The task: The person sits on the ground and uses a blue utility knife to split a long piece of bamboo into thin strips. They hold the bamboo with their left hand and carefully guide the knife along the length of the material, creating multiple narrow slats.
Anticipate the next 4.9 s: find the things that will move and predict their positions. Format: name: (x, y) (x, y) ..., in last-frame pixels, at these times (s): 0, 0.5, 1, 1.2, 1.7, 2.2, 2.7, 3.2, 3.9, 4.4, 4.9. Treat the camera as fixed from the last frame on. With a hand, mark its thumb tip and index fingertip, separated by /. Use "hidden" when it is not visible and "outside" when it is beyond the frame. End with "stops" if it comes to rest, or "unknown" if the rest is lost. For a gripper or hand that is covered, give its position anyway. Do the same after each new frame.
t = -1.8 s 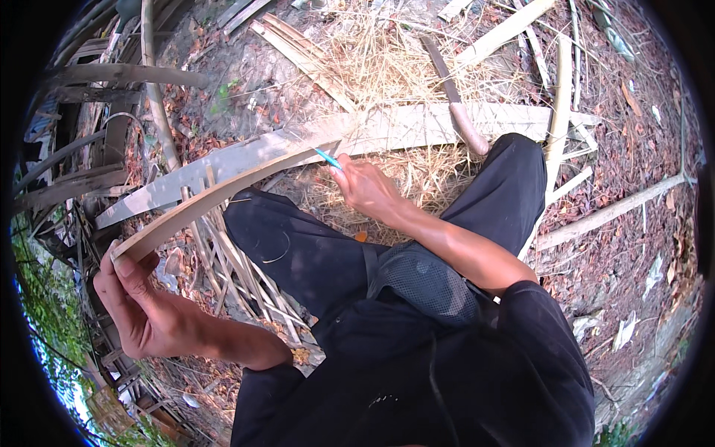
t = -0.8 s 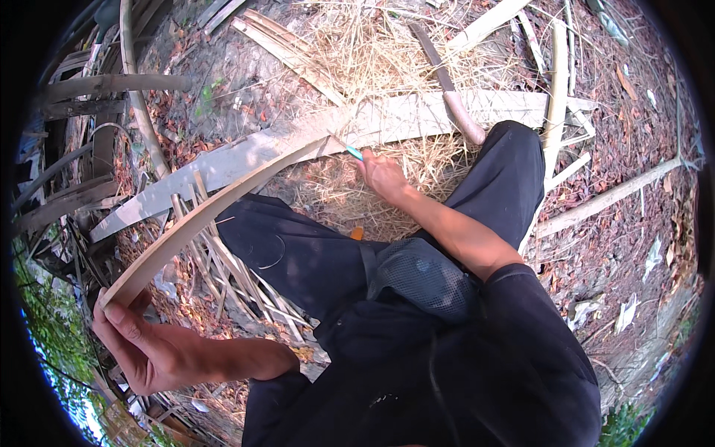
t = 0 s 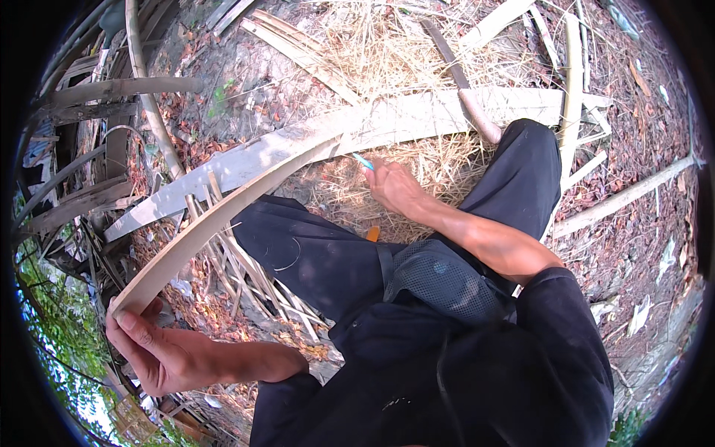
blue utility knife: (362, 161) (347, 157) (342, 151) (364, 154) (348, 153) (356, 152) (357, 157) (366, 151) (354, 146) (360, 153) (365, 152)
left hand: (119, 315)/(113, 302) (113, 317)/(111, 309) (116, 321)/(108, 311) (116, 321)/(107, 310) (118, 317)/(109, 310) (118, 318)/(109, 305) (127, 326)/(119, 304) (124, 320)/(117, 302) (125, 317)/(114, 306) (114, 300)/(108, 288) (125, 309)/(117, 297)
right hand: (369, 171)/(380, 177) (354, 172)/(365, 173) (351, 166)/(357, 167) (364, 164)/(371, 167) (356, 159)/(364, 163) (352, 161)/(361, 162) (359, 166)/(370, 170) (369, 164)/(378, 162) (353, 157)/(359, 156) (364, 162)/(370, 161) (368, 160)/(376, 165)

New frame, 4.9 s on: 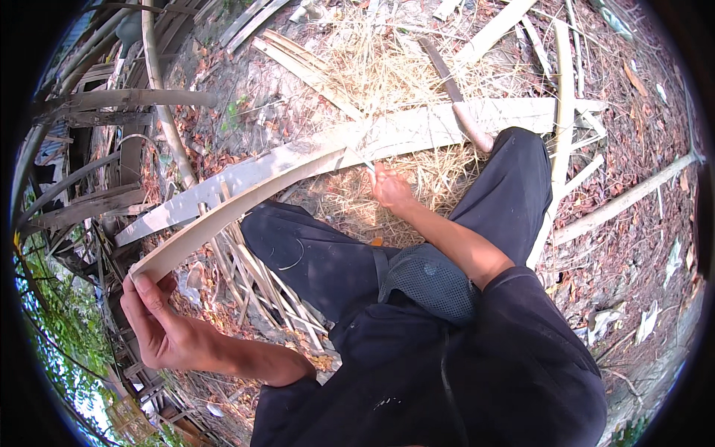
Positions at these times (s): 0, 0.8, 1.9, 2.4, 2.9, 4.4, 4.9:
long flat bamboo slat: (235, 207) (219, 219) (227, 211) (226, 206) (231, 198) (228, 209) (227, 208)
blue utility knife: (368, 164) (258, 209) (338, 186) (315, 199) (347, 191) (366, 165) (370, 163)
left hand: (138, 282)/(132, 273) (153, 279)/(142, 267) (155, 265)/(141, 255) (150, 265)/(141, 251) (135, 262)/(127, 246) (136, 274)/(130, 263) (138, 270)/(132, 259)
right hand: (370, 172)/(378, 176) (277, 234)/(286, 215) (346, 203)/(359, 197) (334, 215)/(349, 207) (360, 207)/(379, 205) (368, 173)/(378, 169) (372, 169)/(383, 174)

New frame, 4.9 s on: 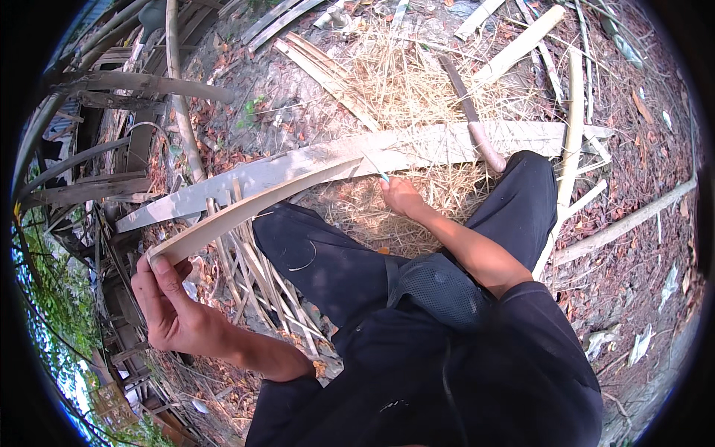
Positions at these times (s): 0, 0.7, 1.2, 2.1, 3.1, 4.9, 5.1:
long flat bamboo slat: (252, 205) (241, 210) (238, 209) (259, 194) (255, 196) (255, 215) (260, 212)
blue utility knife: (382, 175) (239, 245) (249, 265) (323, 194) (343, 179) (358, 187) (356, 186)
left hand: (154, 258)/(148, 246) (183, 239)/(165, 230) (188, 236)/(165, 232) (186, 226)/(171, 216) (162, 238)/(157, 230) (173, 258)/(162, 242) (170, 264)/(163, 249)
right hand: (383, 181)/(393, 187) (275, 286)/(293, 264) (284, 304)/(304, 285) (339, 217)/(364, 221) (346, 195)/(359, 196) (371, 200)/(380, 198) (366, 199)/(376, 197)

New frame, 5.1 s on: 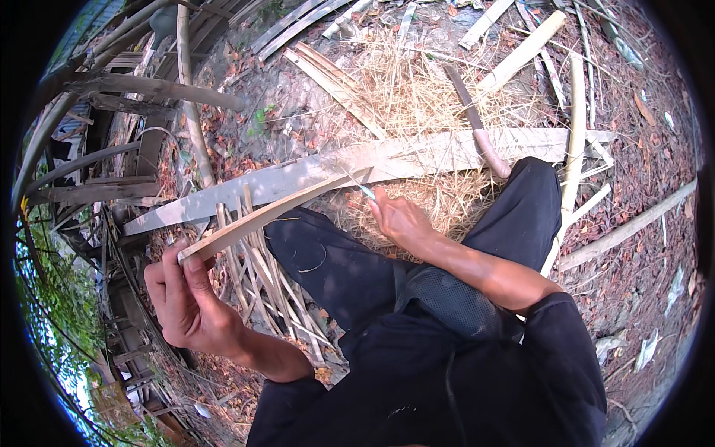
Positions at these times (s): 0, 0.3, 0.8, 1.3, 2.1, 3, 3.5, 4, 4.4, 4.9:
long flat bamboo slat: (274, 209) (277, 208) (266, 208) (273, 203) (268, 205) (274, 220) (285, 224) (283, 217) (283, 211) (280, 219)
blue utility knife: (365, 191) (380, 190) (362, 188) (372, 179) (389, 183) (346, 191) (370, 202) (375, 192) (388, 187) (384, 188)
left hand: (184, 255)/(178, 240) (178, 262)/(172, 245) (168, 259)/(161, 250) (174, 251)/(166, 240) (166, 256)/(155, 252) (188, 283)/(176, 261) (206, 294)/(195, 269) (193, 280)/(185, 258) (183, 270)/(177, 253) (190, 283)/(180, 265)
right hand: (375, 204)/(385, 202) (385, 201)/(393, 200) (373, 194)/(379, 195) (379, 190)/(387, 187) (388, 192)/(396, 192) (351, 203)/(366, 205) (378, 209)/(388, 209) (382, 198)/(389, 202) (389, 194)/(396, 197) (393, 197)/(401, 199)

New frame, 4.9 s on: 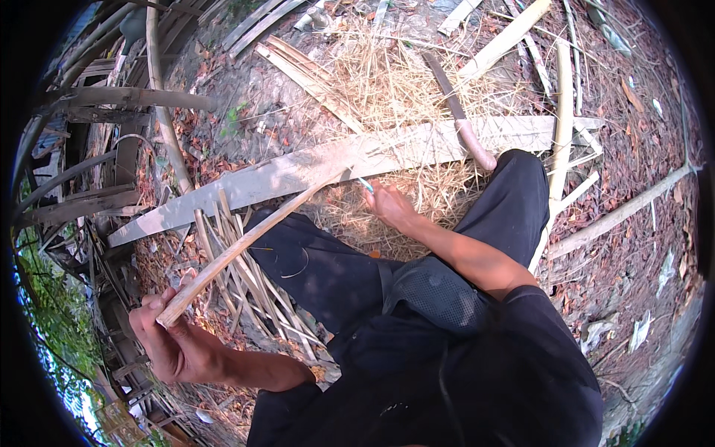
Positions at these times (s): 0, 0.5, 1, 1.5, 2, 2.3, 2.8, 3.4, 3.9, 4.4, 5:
long flat bamboo slat: (251, 237) (227, 246) (241, 241) (223, 249) (241, 241) (247, 228) (266, 226) (245, 220) (265, 228) (252, 230) (250, 232)
blue utility knife: (364, 183) (291, 251) (324, 236) (359, 203) (286, 272) (276, 263) (335, 218) (334, 195) (372, 182) (362, 182) (358, 178)
left hand: (167, 315)/(156, 296) (186, 297)/(168, 283) (192, 288)/(169, 275) (195, 268)/(166, 260) (197, 266)/(171, 258) (177, 264)/(156, 256) (170, 279)/(159, 262) (148, 279)/(137, 262) (167, 279)/(155, 267) (158, 302)/(150, 288) (160, 305)/(151, 292)
right hand: (374, 193)/(382, 194) (303, 276)/(319, 257) (327, 260)/(347, 247) (375, 219)/(386, 213) (306, 294)/(315, 272) (306, 280)/(316, 263) (342, 235)/(352, 225) (345, 207)/(348, 199) (374, 187)/(381, 182) (367, 190)/(375, 188) (361, 187)/(370, 186)

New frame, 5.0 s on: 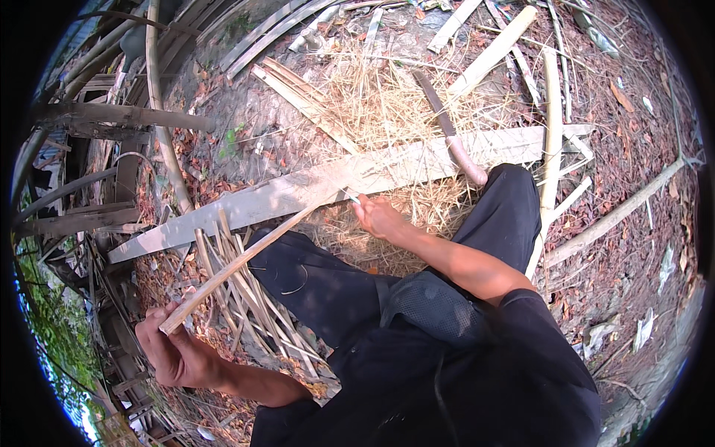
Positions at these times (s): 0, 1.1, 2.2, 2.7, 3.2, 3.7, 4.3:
long flat bamboo slat: (251, 253) (255, 284) (354, 282) (328, 242) (244, 195) (217, 232) (237, 241)
blue utility knife: (353, 198) (422, 213) (359, 248) (333, 187) (311, 162) (260, 209) (270, 240)
left hand: (166, 320)/(157, 308) (209, 327)/(200, 327) (323, 315)/(307, 297) (335, 308)/(343, 284) (193, 210)/(167, 186) (160, 249)/(129, 215) (186, 266)/(169, 252)
right hand: (357, 207)/(366, 205) (425, 225)/(434, 226) (341, 262)/(347, 277) (323, 187)/(316, 204) (291, 204)/(289, 172) (262, 240)/(252, 200) (273, 282)/(282, 256)

